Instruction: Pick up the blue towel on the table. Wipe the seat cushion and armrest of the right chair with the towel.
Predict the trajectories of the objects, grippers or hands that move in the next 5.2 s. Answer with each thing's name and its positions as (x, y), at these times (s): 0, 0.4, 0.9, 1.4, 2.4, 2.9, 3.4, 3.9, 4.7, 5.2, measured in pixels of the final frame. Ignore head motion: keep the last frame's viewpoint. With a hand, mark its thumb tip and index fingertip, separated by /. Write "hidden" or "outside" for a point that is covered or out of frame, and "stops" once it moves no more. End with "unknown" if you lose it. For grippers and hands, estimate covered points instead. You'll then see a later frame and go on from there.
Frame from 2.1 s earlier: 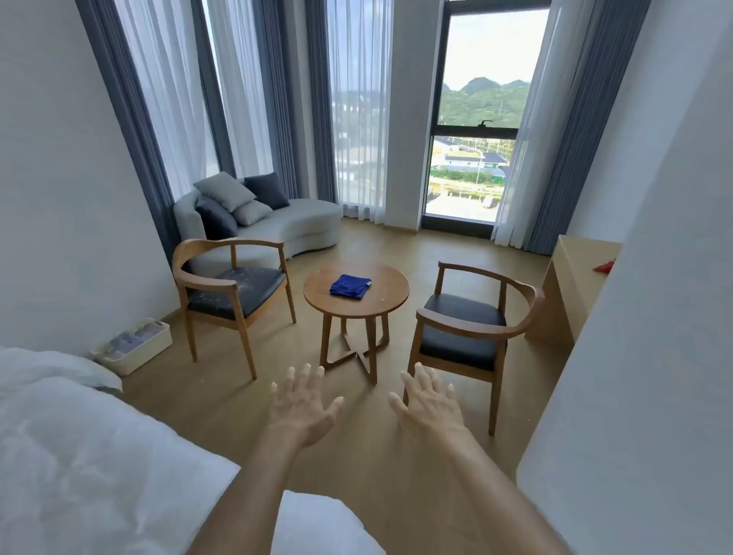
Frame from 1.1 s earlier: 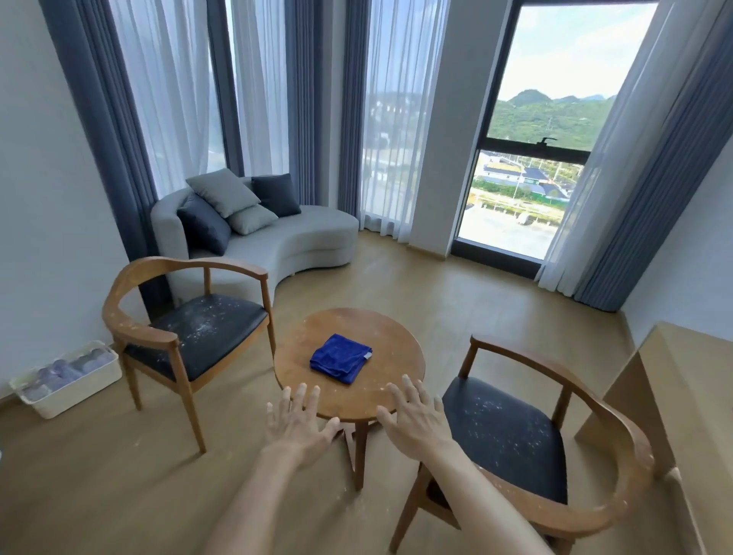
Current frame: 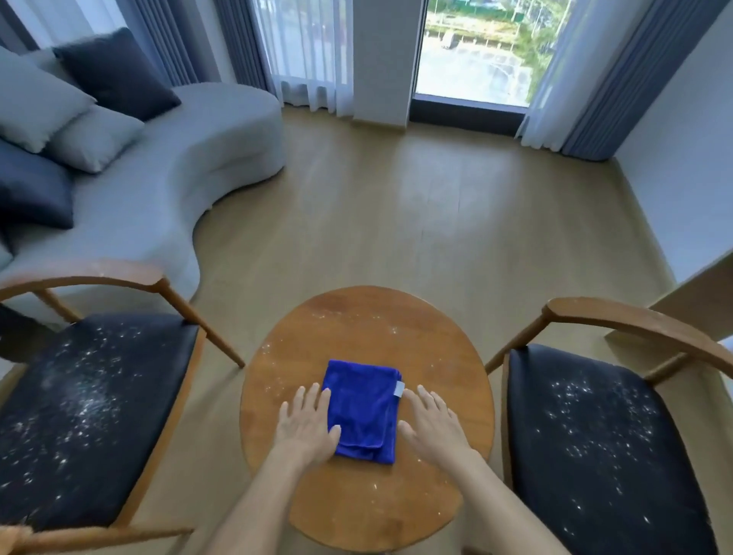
blue towel: (362, 411) (362, 411) (356, 410) (358, 392) (351, 397) (416, 404) (728, 520) outside (589, 390) (551, 385)
left hand: (336, 417)/(324, 380) (332, 379)/(331, 353) (325, 384)/(335, 372) (313, 425)/(327, 406) (310, 394)/(314, 379) (416, 402)/(414, 372) (728, 502)/(702, 465) (725, 496)/(702, 462) (545, 451)/(526, 420) (535, 410)/(512, 397)
right hand: (401, 417)/(406, 385) (384, 379)/(385, 361) (389, 383)/(386, 379) (364, 409)/(368, 408) (356, 399)/(364, 379) (425, 409)/(435, 385) (695, 532)/outside outside (592, 401)/(599, 367) (530, 387)/(540, 365)

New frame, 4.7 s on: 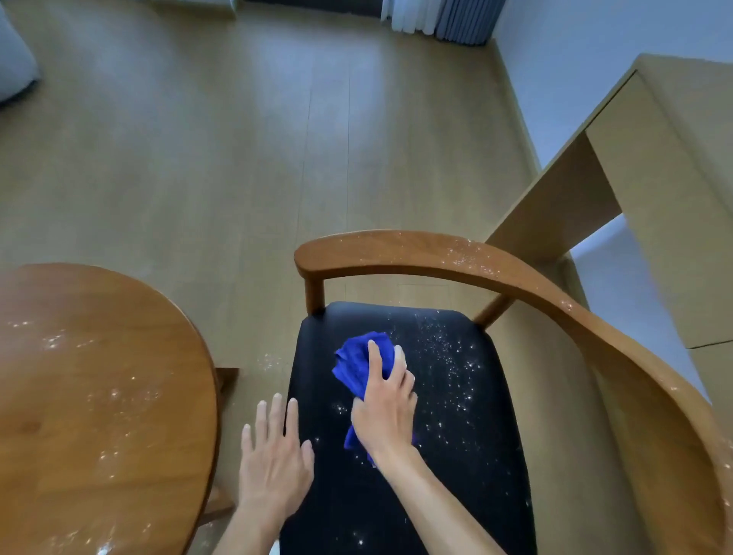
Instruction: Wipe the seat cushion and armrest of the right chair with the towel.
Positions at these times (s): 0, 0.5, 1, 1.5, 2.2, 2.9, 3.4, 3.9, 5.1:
blue towel: (364, 378) (346, 362) (391, 353) (492, 384) (410, 322) (372, 351) (507, 395) (354, 401) (414, 364)
left hand: (303, 483)/(288, 436) (307, 412)/(291, 393) (327, 385)/(310, 400) (336, 383)/(334, 344) (353, 385)/(335, 341) (346, 397)/(331, 354) (339, 403)/(331, 358) (304, 395)/(317, 351) (330, 408)/(327, 361)
right hand: (367, 394)/(379, 339) (315, 373)/(332, 337) (390, 364)/(383, 334) (492, 377)/(495, 357) (410, 328)/(405, 307) (365, 364)/(357, 337) (514, 388)/(510, 369) (353, 416)/(335, 387) (424, 362)/(397, 345)

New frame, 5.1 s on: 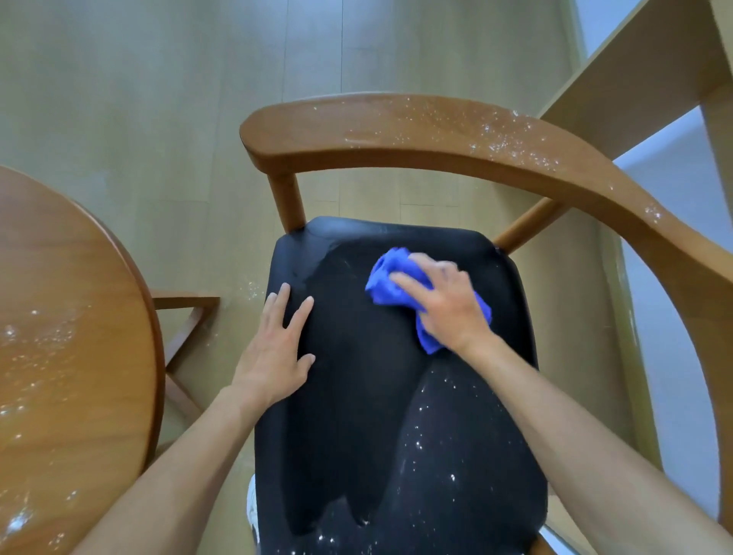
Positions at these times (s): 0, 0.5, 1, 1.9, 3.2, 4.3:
blue towel: (418, 295) (386, 455) (433, 356) (393, 435) (524, 451) (411, 458)
left hand: (312, 347)/(307, 291) (336, 372)/(321, 304) (341, 383)/(323, 308) (345, 401)/(328, 318) (347, 399)/(328, 317) (320, 435)/(315, 357)
right hand: (431, 293)/(398, 272) (399, 449)/(364, 452) (433, 370)/(421, 332) (403, 452)/(375, 417) (547, 437)/(559, 418) (402, 469)/(418, 419)

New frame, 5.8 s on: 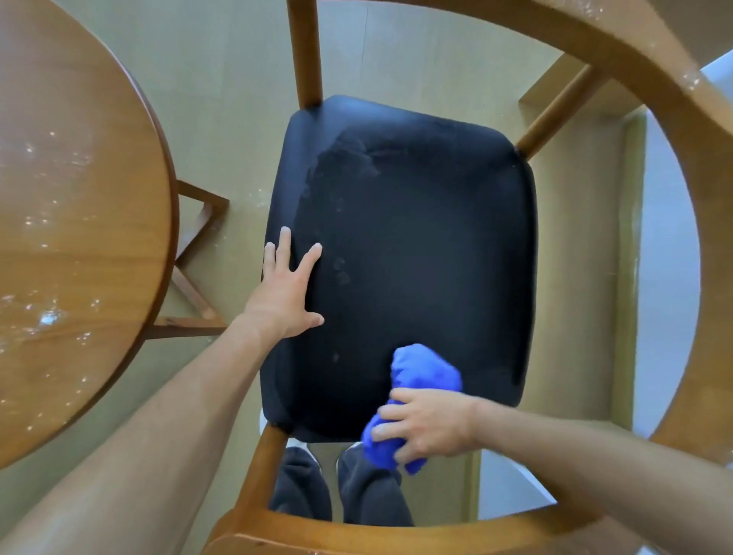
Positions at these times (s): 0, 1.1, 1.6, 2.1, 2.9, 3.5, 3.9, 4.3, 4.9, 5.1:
blue towel: (412, 400) (415, 243) (395, 262) (357, 326) (350, 221) (326, 174) (459, 155) (398, 199) (376, 273) (375, 277)
left hand: (320, 315)/(316, 241) (321, 318)/(317, 243) (308, 317)/(315, 241) (303, 329)/(287, 248) (318, 367)/(319, 302) (313, 362)/(318, 297) (308, 354)/(318, 292) (307, 365)/(319, 295) (326, 320)/(321, 276) (325, 274)/(317, 253)
right hand: (419, 441)/(411, 450) (417, 252)/(404, 225) (403, 268)/(379, 246) (376, 327)/(345, 320) (369, 216)/(324, 209) (340, 188)/(306, 171) (463, 142)/(484, 111) (410, 235)/(386, 188) (364, 281)/(366, 237) (387, 261)/(400, 222)

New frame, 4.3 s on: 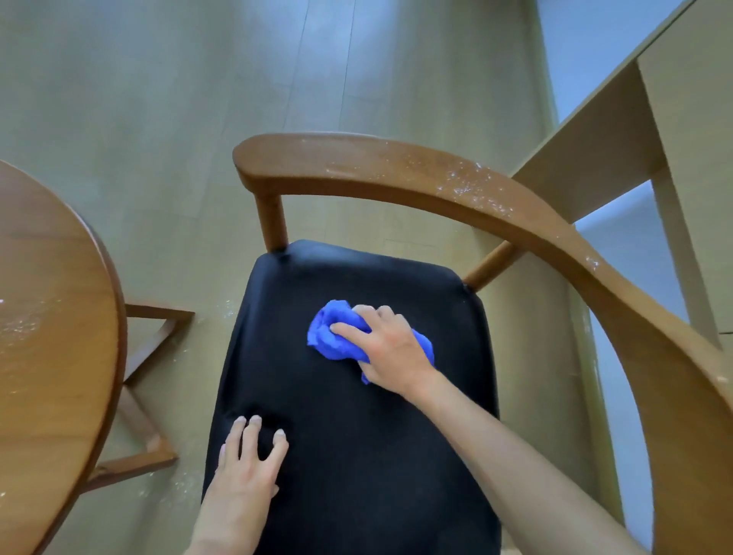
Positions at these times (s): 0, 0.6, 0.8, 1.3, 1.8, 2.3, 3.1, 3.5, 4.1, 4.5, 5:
blue towel: (357, 338) (333, 426) (332, 430) (339, 444) (349, 415) (362, 414) (343, 464) (334, 464) (388, 405) (257, 470) (287, 333)
left hand: (255, 532)/(274, 443) (279, 479)/(276, 424) (278, 431)/(272, 403) (319, 406)/(312, 408) (299, 431)/(301, 413) (285, 459)/(302, 448) (256, 551)/(282, 505) (263, 448)/(277, 418) (256, 452)/(267, 403) (188, 408)/(211, 375) (167, 424)/(183, 391)
right hand: (370, 372)/(345, 329) (320, 436)/(324, 385) (344, 414)/(357, 369) (366, 428)/(352, 382) (390, 409)/(388, 402) (443, 454)/(426, 441) (427, 502)/(417, 503) (366, 460)/(336, 416) (353, 410)/(379, 375) (263, 490)/(243, 465) (277, 341)/(268, 316)

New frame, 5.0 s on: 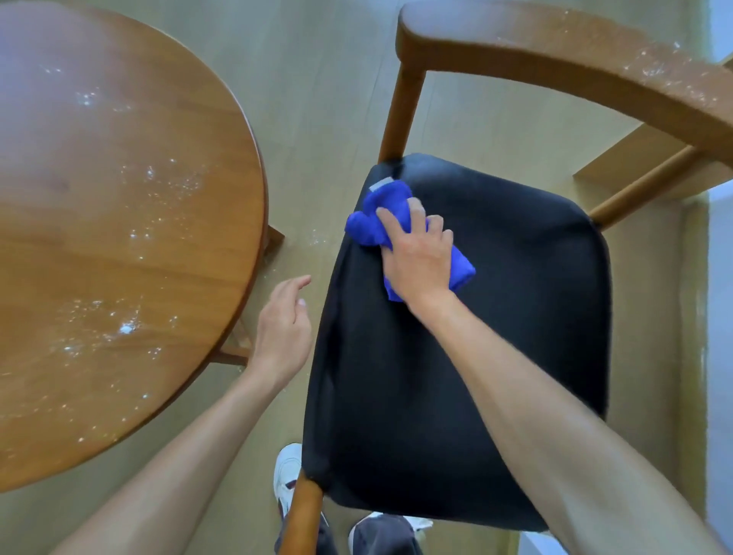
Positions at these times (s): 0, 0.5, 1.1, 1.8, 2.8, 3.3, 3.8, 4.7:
blue towel: (401, 238) (436, 284) (448, 283) (552, 231) (587, 316) (498, 272) (380, 375) (521, 504)
left hand: (296, 294)/(308, 271) (323, 272)/(330, 253) (390, 300)/(378, 246) (394, 309)/(382, 247) (400, 304)/(383, 246) (396, 308)/(381, 247) (374, 309)/(375, 253) (380, 372)/(396, 300)
right hand: (391, 244)/(385, 218) (445, 289)/(418, 270) (434, 317)/(434, 277) (556, 220)/(589, 201) (594, 310)/(626, 294) (508, 288)/(502, 248) (381, 427)/(364, 375) (561, 519)/(528, 533)

